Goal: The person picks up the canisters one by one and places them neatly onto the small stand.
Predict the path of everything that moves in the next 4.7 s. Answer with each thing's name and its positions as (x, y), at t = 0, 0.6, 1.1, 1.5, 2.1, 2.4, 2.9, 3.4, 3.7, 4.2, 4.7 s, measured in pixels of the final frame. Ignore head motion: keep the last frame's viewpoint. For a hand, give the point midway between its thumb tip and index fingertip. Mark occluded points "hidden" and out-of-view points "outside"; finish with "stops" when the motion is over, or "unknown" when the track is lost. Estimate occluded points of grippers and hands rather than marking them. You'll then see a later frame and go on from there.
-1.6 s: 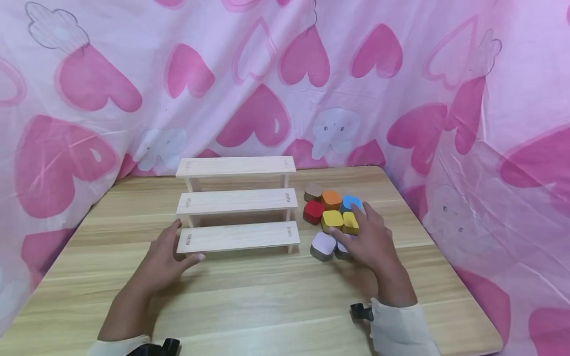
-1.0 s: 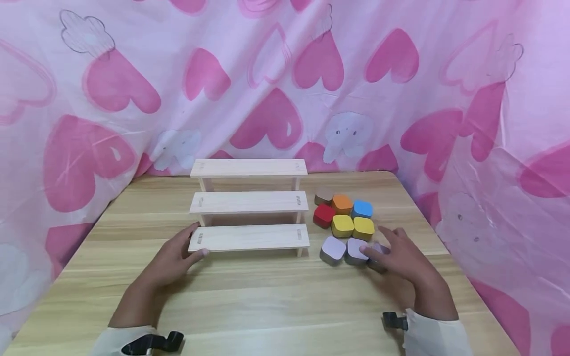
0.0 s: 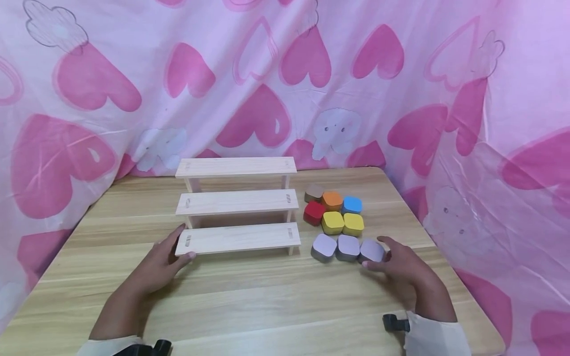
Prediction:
lilac square tin: (371, 253) (372, 253) (372, 252) (379, 244) (375, 228) (363, 218) (345, 206) (320, 200) (308, 196) (280, 173) (253, 161)
right hand: (373, 252) (369, 255) (370, 256) (378, 247) (373, 231) (362, 221) (342, 208) (320, 203) (306, 199) (277, 174) (249, 163)

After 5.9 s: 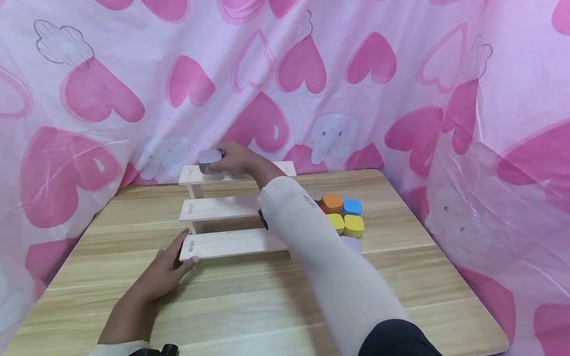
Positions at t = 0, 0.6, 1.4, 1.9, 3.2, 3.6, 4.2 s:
right hand: (208, 166) (204, 168) (206, 171) (228, 166) (296, 206) (317, 219) (339, 228)

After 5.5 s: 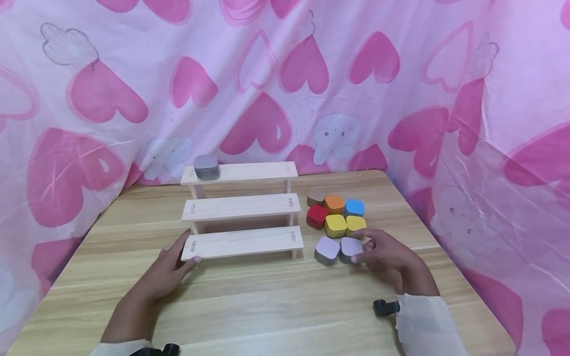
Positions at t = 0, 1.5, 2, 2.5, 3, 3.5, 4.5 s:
lilac square tin: (351, 250) (354, 249) (358, 249) (357, 238) (340, 220) (317, 195) (267, 168)
right hand: (352, 250) (354, 253) (358, 253) (356, 242) (339, 222) (316, 197) (265, 169)

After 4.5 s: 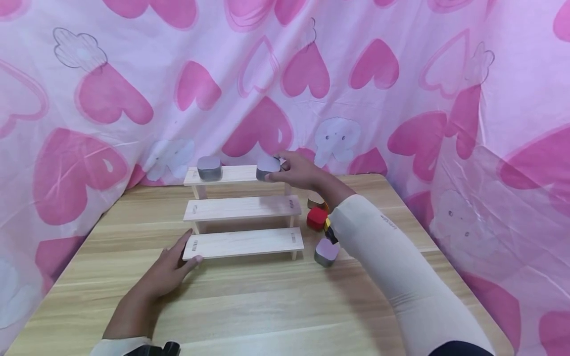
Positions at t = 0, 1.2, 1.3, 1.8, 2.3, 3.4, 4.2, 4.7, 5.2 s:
lilac square tin: (268, 169) (240, 165) stops
right hand: (266, 170) (239, 165) (239, 165) (241, 166) (250, 162) (287, 170) (317, 205) (327, 231) (331, 246)

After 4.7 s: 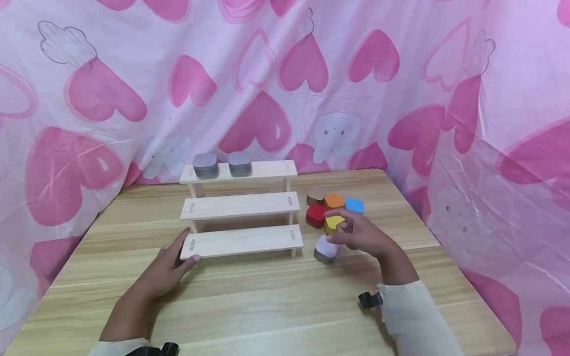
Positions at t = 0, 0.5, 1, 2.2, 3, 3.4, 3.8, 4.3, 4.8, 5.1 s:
lilac square tin: (326, 249) (326, 249) (326, 249) (326, 249) (325, 247) (324, 246) (324, 241) (324, 230) (322, 211) (312, 199)
right hand: (326, 228) (331, 242) (329, 246) (327, 251) (327, 250) (326, 251) (327, 246) (329, 233) (326, 213) (318, 199)

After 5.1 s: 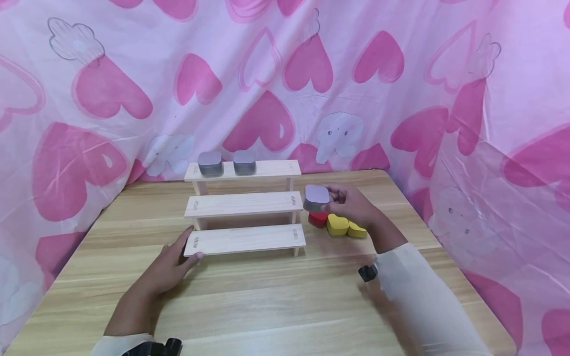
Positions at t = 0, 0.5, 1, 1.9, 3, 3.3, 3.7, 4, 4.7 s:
lilac square tin: (316, 199) (305, 182) (295, 168) (280, 163) stops
right hand: (322, 199) (309, 182) (299, 166) (282, 163) (282, 162) (281, 160) (289, 158) (299, 156) (329, 165)

